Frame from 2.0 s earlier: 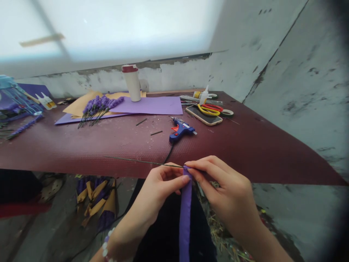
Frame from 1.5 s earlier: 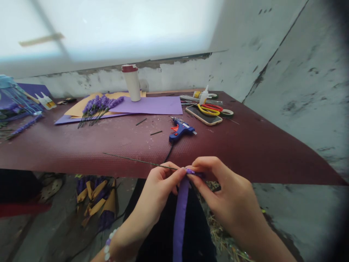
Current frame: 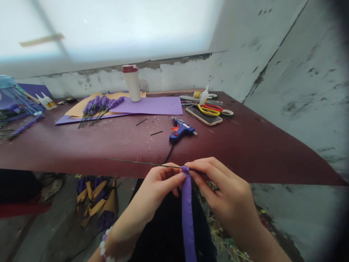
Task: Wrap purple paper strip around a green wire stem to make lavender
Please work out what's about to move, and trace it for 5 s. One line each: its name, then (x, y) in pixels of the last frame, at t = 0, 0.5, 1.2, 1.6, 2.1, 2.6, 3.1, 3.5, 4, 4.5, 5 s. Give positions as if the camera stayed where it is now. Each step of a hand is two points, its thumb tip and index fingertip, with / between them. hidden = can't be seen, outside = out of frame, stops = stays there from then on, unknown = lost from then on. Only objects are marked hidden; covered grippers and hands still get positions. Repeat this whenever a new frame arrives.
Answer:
green wire stem: (157, 164) (161, 165) (148, 168) (150, 169) (155, 166) (160, 168) (150, 173) (148, 176) (152, 170) (155, 168) (157, 168)
purple paper strip: (187, 211) (179, 213) (188, 212) (185, 211) (187, 211) (184, 213) (188, 214) stops
left hand: (192, 174)/(194, 177) (184, 164)/(183, 180) (188, 168)/(188, 178) (187, 169)/(193, 179) (195, 181)/(192, 180) (186, 166)/(185, 179) (187, 172)/(189, 185) (186, 174)/(190, 186) (192, 177)/(198, 181) (188, 171)/(194, 183) (190, 170)/(186, 188)
right hand: (194, 170)/(185, 171) (195, 177)/(177, 174) (192, 171)/(186, 173) (191, 169)/(186, 170) (194, 171)/(185, 171) (196, 176)/(181, 174) (187, 179)/(185, 168) (188, 173)/(184, 176) (191, 168)/(187, 172) (193, 171)/(186, 174) (196, 173)/(188, 175)

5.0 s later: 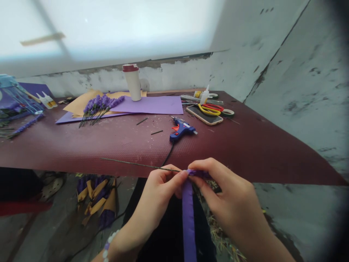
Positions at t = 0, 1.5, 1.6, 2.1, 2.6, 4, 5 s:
green wire stem: (158, 167) (160, 163) (160, 163) (157, 159) (160, 161) (146, 169) (156, 168)
purple paper strip: (188, 213) (187, 213) (187, 213) (175, 212) (181, 213) (181, 204) (185, 215)
left hand: (191, 169)/(187, 187) (195, 173)/(190, 184) (196, 174)/(191, 181) (187, 171)/(187, 180) (183, 172)/(183, 183) (184, 171)/(183, 188) (184, 168)/(183, 185)
right hand: (196, 173)/(189, 174) (194, 171)/(187, 167) (193, 172)/(185, 169) (191, 174)/(184, 173) (190, 176)/(183, 179) (189, 173)/(183, 175) (194, 178)/(180, 175)

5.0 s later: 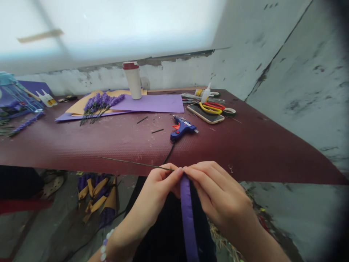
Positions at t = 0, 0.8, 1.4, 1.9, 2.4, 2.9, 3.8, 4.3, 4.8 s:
green wire stem: (157, 167) (152, 172) (155, 166) (159, 167) (141, 177) (160, 170) (152, 182) (147, 185) (154, 177)
purple paper strip: (187, 214) (188, 204) (196, 205) (189, 213) (191, 202) (190, 213) (199, 203) (196, 201) (198, 207)
left hand: (186, 166)/(184, 183) (191, 171)/(191, 183) (188, 168)/(196, 184) (188, 167)/(188, 183) (191, 175)/(195, 189) (187, 172)/(189, 184) (196, 184)/(200, 194) (194, 186)/(201, 193) (190, 173)/(195, 187)
right hand: (196, 177)/(181, 174) (191, 170)/(186, 174) (194, 168)/(190, 172) (196, 176)/(187, 179) (190, 177)/(182, 177) (198, 184)/(195, 178) (212, 190)/(203, 178) (204, 191)/(199, 186) (201, 182)/(205, 180)

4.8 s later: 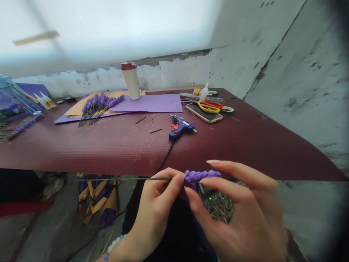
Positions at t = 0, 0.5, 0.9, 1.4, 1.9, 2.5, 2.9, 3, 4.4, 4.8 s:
green wire stem: (150, 178) (150, 178) (140, 194) (153, 169) (150, 177) (161, 181) (157, 181) (157, 179) (158, 184) (158, 184)
purple paper strip: (194, 207) (195, 204) (193, 199) (180, 183) (190, 174) (189, 192) (189, 185) (192, 174) (195, 183) (193, 184)
left hand: (185, 173)/(191, 187) (189, 176)/(194, 186) (188, 185)/(197, 193) (180, 167)/(190, 174) (190, 170)/(190, 167) (191, 173)/(197, 182) (184, 176)/(191, 170) (180, 174)/(190, 172) (187, 194)/(189, 194) (183, 191)/(186, 187)
right hand: (196, 182)/(199, 180) (195, 179)/(191, 180) (199, 182)/(195, 187) (190, 164)/(189, 166) (192, 170)/(189, 169) (200, 182)/(191, 177) (195, 177)/(192, 176) (193, 174)/(192, 175) (189, 183)/(191, 196) (185, 182)/(194, 196)

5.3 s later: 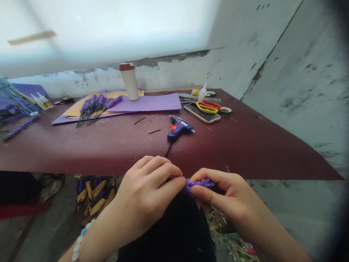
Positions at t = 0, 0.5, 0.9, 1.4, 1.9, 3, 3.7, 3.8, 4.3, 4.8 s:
green wire stem: (153, 186) (152, 184) (150, 184) (150, 179) (152, 179) (155, 174) (154, 171) stops
purple paper strip: (189, 186) (188, 179) (188, 181) (190, 178) (188, 212) (190, 200) (189, 187) (188, 188) (186, 206) (183, 204)
left hand: (182, 181)/(185, 186) (182, 179)/(185, 186) (185, 185)/(188, 183) (180, 183)/(187, 171) (183, 184)/(183, 194) (182, 180)/(182, 182) (180, 172)/(180, 181) (176, 170)/(178, 179) (167, 172)/(175, 181) (167, 173)/(173, 180)
right hand: (183, 188)/(189, 198) (183, 176)/(186, 191) (191, 181)/(185, 189) (189, 177)/(192, 196) (191, 180)/(186, 190) (188, 169)/(182, 172) (190, 170)/(183, 171) (192, 170)/(184, 169) (192, 172)/(186, 172) (190, 177)/(177, 173)

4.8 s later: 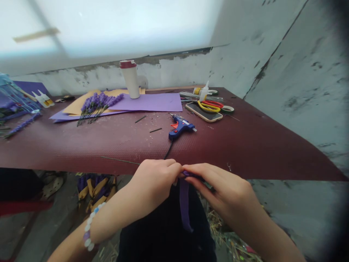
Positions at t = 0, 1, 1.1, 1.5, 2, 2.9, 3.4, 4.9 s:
green wire stem: (157, 167) (160, 143) (158, 148) (149, 154) (153, 153) (150, 153) (153, 154) (139, 195)
purple paper strip: (184, 203) (180, 211) (183, 205) (189, 210) (182, 212) (182, 213) (170, 214) (187, 199)
left hand: (168, 171)/(174, 179) (194, 170)/(190, 175) (194, 172)/(190, 175) (193, 176)/(189, 177) (189, 168)/(188, 176) (187, 170)/(185, 187) (182, 169)/(181, 185) (186, 183)/(191, 196)
right hand: (192, 176)/(178, 171) (193, 163)/(189, 165) (192, 164)/(189, 166) (195, 168)/(190, 169) (194, 172)/(187, 170) (194, 173)/(184, 172) (194, 175)/(182, 175) (190, 187)/(188, 182)

